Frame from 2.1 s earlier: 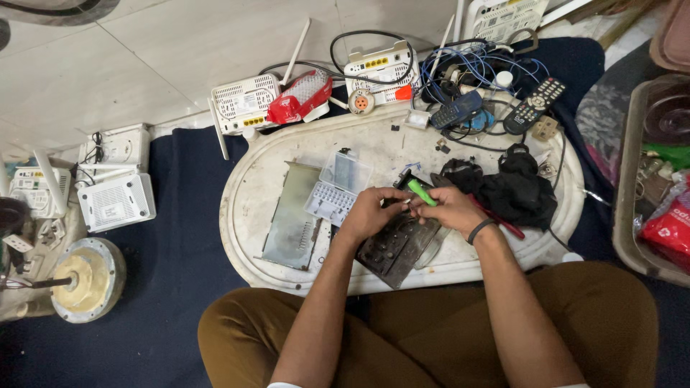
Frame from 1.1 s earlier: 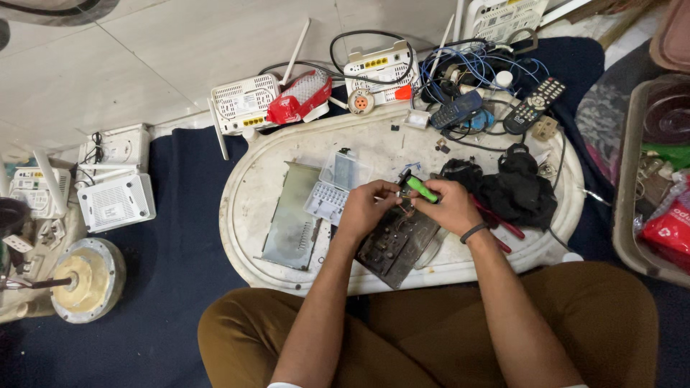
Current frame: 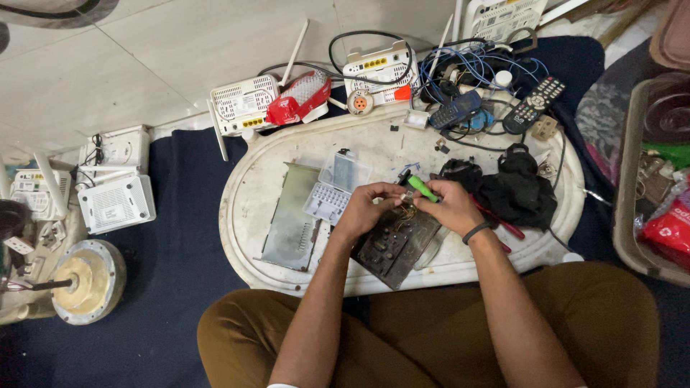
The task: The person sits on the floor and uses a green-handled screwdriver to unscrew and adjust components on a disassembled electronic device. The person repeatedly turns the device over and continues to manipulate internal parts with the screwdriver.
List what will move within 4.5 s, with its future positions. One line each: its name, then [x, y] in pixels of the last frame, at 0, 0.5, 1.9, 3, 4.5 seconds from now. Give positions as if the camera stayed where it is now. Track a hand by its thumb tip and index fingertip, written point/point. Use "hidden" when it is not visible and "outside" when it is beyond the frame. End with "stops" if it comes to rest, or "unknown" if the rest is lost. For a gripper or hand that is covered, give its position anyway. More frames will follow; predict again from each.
green-handled screwdriver: [423, 189] [418, 192] [410, 190] [410, 188] [412, 205]

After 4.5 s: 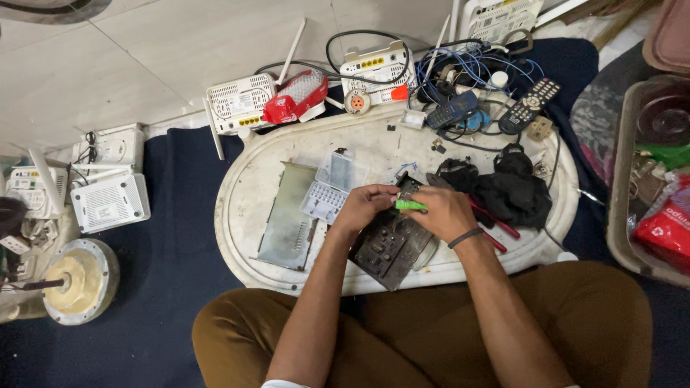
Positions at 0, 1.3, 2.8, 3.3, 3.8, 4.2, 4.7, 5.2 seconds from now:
green-handled screwdriver: [410, 205] [413, 192] stops

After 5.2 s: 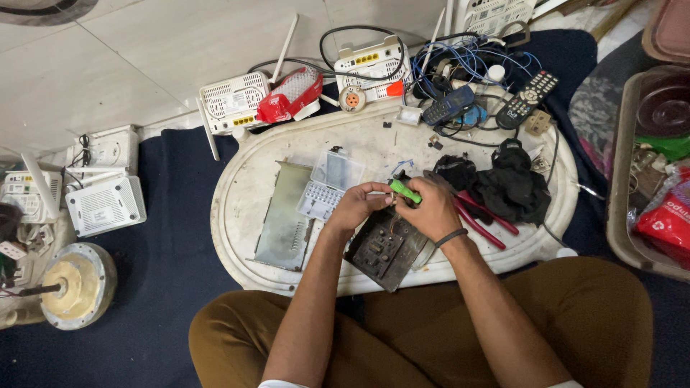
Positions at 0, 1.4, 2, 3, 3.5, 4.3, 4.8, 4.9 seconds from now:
green-handled screwdriver: [405, 191] [406, 191] [401, 193] [403, 195] [414, 186] [415, 187] [418, 189] [421, 189]

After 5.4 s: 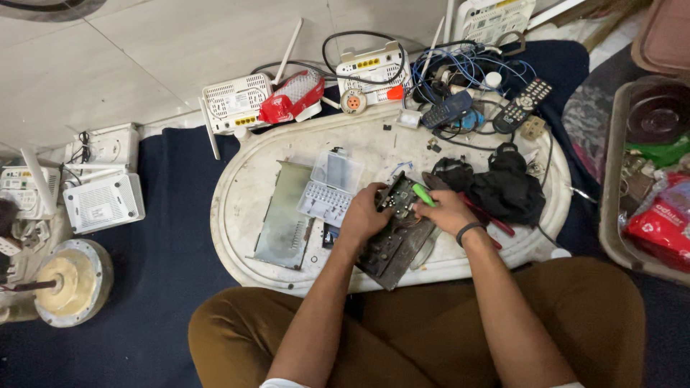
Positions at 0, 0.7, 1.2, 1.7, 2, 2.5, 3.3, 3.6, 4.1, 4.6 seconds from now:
right hand: [414, 207]/[417, 212] [410, 210]/[412, 213] [406, 209]/[410, 214] [407, 210]/[412, 214] [408, 209]/[412, 215] [410, 209]/[413, 216] [412, 209]/[413, 215] [410, 209]/[412, 215] [413, 204]/[415, 212] [409, 208]/[415, 198]

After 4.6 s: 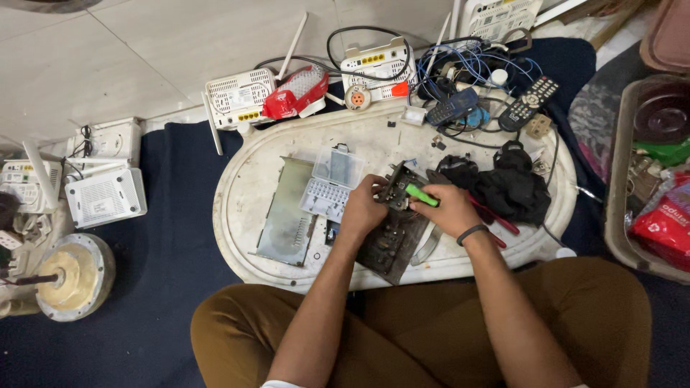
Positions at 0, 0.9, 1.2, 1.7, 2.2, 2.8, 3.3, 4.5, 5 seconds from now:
green-handled screwdriver: [422, 195] [415, 197] [413, 202] [413, 202] [418, 194] [414, 196] [432, 180] [432, 180] [438, 176]
dark metal device chassis with circuit boards: [396, 224] [392, 225] [392, 226] [395, 226] [393, 226] [393, 225] [398, 222] [397, 210] [403, 200]
left hand: [382, 203]/[382, 181] [379, 200]/[391, 180] [380, 200]/[390, 180] [395, 205]/[397, 179] [399, 202]/[401, 193] [399, 210]/[401, 203] [394, 207]/[390, 203] [391, 194]/[388, 186] [387, 193]/[389, 184]
right hand: [413, 207]/[418, 197] [411, 204]/[416, 193] [412, 206]/[414, 195] [413, 209]/[413, 198] [409, 203]/[409, 195] [401, 211]/[406, 208] [420, 185]/[421, 189] [422, 192]/[423, 184] [426, 182]/[430, 172]

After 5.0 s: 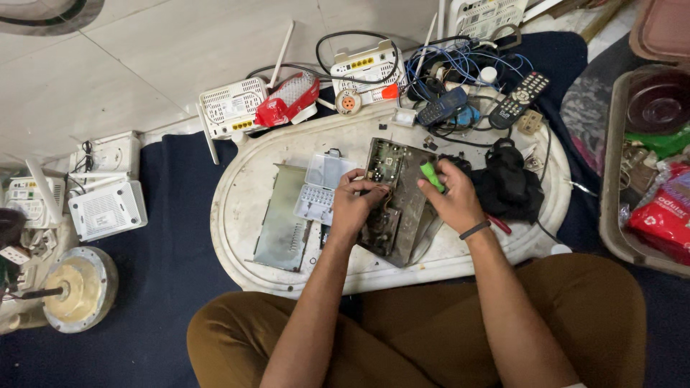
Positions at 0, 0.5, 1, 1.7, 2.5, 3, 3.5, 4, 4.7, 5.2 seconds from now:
left hand: [382, 195]/[384, 186] [386, 188]/[381, 184] [384, 190]/[380, 186] [384, 192]/[382, 184] [383, 190]/[379, 184] [383, 191]/[380, 185] [386, 191]/[380, 186] [386, 193]/[383, 185] [388, 199]/[387, 187] [395, 206]/[393, 193]
right hand: [419, 183]/[424, 173] [419, 182]/[432, 182] [415, 186]/[426, 182] [415, 187]/[425, 182] [416, 184]/[429, 183] [416, 186]/[427, 183] [416, 185]/[427, 182] [417, 183]/[430, 183] [411, 188]/[424, 171] [408, 194]/[418, 177]

